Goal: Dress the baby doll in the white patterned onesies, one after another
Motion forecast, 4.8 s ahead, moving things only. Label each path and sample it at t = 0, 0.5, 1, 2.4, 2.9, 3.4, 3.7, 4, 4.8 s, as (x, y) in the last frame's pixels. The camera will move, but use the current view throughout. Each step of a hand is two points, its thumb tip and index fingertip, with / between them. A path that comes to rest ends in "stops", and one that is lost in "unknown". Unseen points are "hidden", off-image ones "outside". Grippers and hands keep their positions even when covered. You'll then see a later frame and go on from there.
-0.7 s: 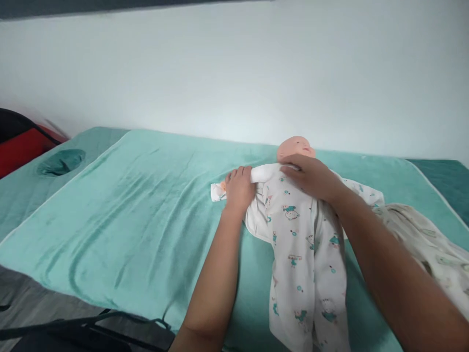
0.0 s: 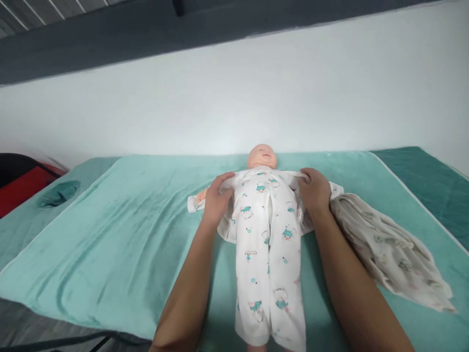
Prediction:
baby doll: (265, 191) (261, 190) (254, 190) (252, 194) (248, 191) stops
white baby pants with teal print: (268, 249) (268, 249) (268, 249) (268, 249) (268, 249) (259, 254) (259, 255) (259, 254) (260, 267)
white baby shirt with teal print: (299, 205) (302, 206) (299, 205) (293, 205) (289, 213) stops
left hand: (229, 191)/(235, 176) (292, 185)/(292, 188) (282, 188)/(288, 183) (277, 182)/(275, 179) (236, 190)/(236, 179) (242, 194)/(236, 190) (237, 193)/(230, 198) (236, 195)/(229, 202) (231, 228)/(225, 238)
right hand: (303, 179)/(300, 171) (299, 177)/(298, 177) (301, 175)/(299, 175) (292, 172)/(288, 166) (256, 186)/(259, 175) (253, 194)/(264, 187) (254, 194)/(272, 195) (272, 196)/(291, 206) (270, 229)/(283, 221)

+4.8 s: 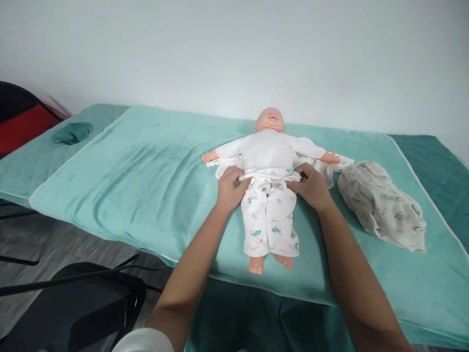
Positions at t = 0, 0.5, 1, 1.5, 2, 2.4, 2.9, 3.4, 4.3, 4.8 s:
white baby pants with teal print: (269, 213) (269, 211) (266, 194) (265, 197) (265, 202) (263, 202) (263, 208) (265, 213) outside hidden
left hand: (250, 177)/(243, 185) (252, 187)/(245, 178) (251, 165)/(248, 153) (253, 173)/(249, 175) (255, 187)/(247, 186) (247, 188)/(246, 189) (250, 216)/(244, 215) (259, 239)/(251, 214) outside/(177, 340) unknown
right hand: (283, 183)/(296, 179) (288, 183)/(293, 179) (278, 183)/(290, 163) (273, 183)/(291, 168) (280, 188)/(284, 188) (273, 215)/(284, 212) (275, 210)/(283, 203) (270, 246)/(284, 217) (320, 350)/(344, 264) unknown

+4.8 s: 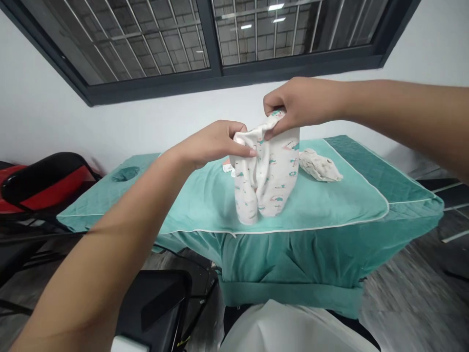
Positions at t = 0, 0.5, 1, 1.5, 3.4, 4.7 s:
baby doll: (256, 146) (256, 146) (256, 146) hidden (258, 157) hidden
white baby pants with teal print: (265, 171) (275, 171) (266, 175) (258, 186) (243, 196) (243, 196)
left hand: (251, 155)/(241, 147) (256, 156)/(248, 151) (249, 162)/(238, 163) (259, 144)/(253, 139) (250, 148)/(252, 153) unknown
right hand: (265, 92)/(278, 116) (267, 126)/(270, 133) (269, 154)/(274, 152) (248, 165)/(250, 162) (251, 139)/(256, 142) (226, 145)/(230, 150)

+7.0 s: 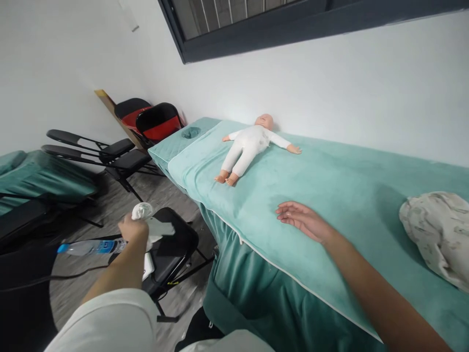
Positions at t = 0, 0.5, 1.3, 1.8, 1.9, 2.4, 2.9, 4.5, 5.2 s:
white baby pants with teal print: (145, 220) (154, 249) (167, 235) stops
white baby shirt with teal print: (152, 227) (154, 249) (166, 237) stops
cream patterned baby shirt: hidden hidden hidden hidden hidden (351, 184) (346, 188) (342, 205) (345, 198)
cream patterned baby pants: (438, 233) (438, 233) (438, 233) (461, 239) (465, 243) (336, 181) (335, 185) (351, 183) outside
left hand: (142, 218)/(142, 216) (168, 244)/(166, 235) (204, 207)/(198, 197) (326, 200)/(324, 185) (337, 199)/(336, 186) (336, 181)/(331, 173) (320, 177)/(313, 176) (338, 191)/(332, 181) (321, 174)/(315, 175)
right hand: (285, 214)/(279, 208) (283, 215)/(277, 212) (312, 209)/(306, 204) (441, 226)/outside (457, 226)/outside (356, 171)/(353, 170) (345, 180)/(343, 182) (342, 183)/(345, 174) (457, 189)/outside

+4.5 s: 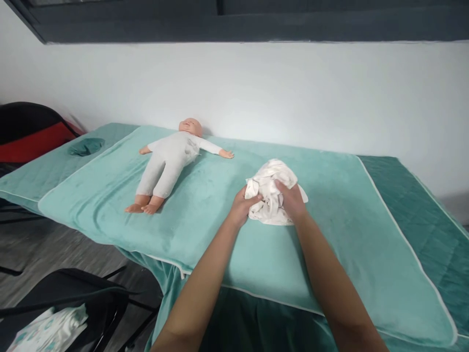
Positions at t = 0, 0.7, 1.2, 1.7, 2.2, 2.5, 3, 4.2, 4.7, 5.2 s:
cream patterned baby shirt: (270, 207) (272, 198) (274, 198) (266, 210) (285, 260) (281, 226) (275, 217) (290, 205) (281, 203) (293, 207)
cream patterned baby pants: (276, 182) (359, 180) (369, 196) (381, 213) (392, 231) stops
left hand: (264, 196)/(260, 185) (248, 180)/(246, 181) (256, 183)/(250, 179) (278, 180)/(267, 179) (334, 249)/(313, 243) (265, 193)/(273, 184) (240, 200)/(248, 194) (245, 174)/(255, 162) (224, 168)/(236, 154) (237, 177)/(233, 173)
right hand: (265, 187)/(268, 176) (334, 175)/(354, 165) unknown

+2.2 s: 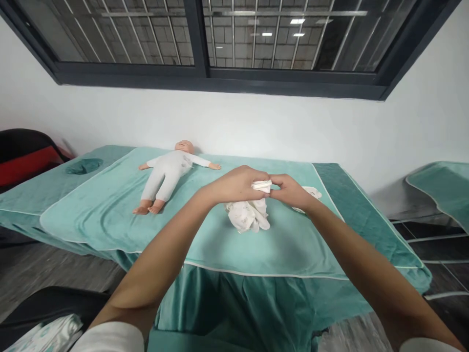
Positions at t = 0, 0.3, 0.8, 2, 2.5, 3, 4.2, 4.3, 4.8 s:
cream patterned baby shirt: (248, 208) (248, 198) (251, 206) (254, 189) (250, 189) (258, 191) (249, 202) (248, 199) (247, 189)
left hand: (264, 194)/(257, 194) (236, 178)/(240, 173) (226, 192)/(231, 189) (226, 172)/(233, 166) (214, 170)/(221, 161) (222, 176)/(220, 174) (236, 188)/(232, 180) (237, 186)/(232, 177) (238, 179)/(233, 173)
right hand: (261, 193)/(260, 191) (271, 177)/(266, 171) (276, 195)/(272, 193) (270, 167)/(262, 164) (282, 174)/(270, 168) (297, 174)/(286, 169) (252, 190)/(259, 181) (252, 188)/(259, 177) (253, 179)/(258, 170)

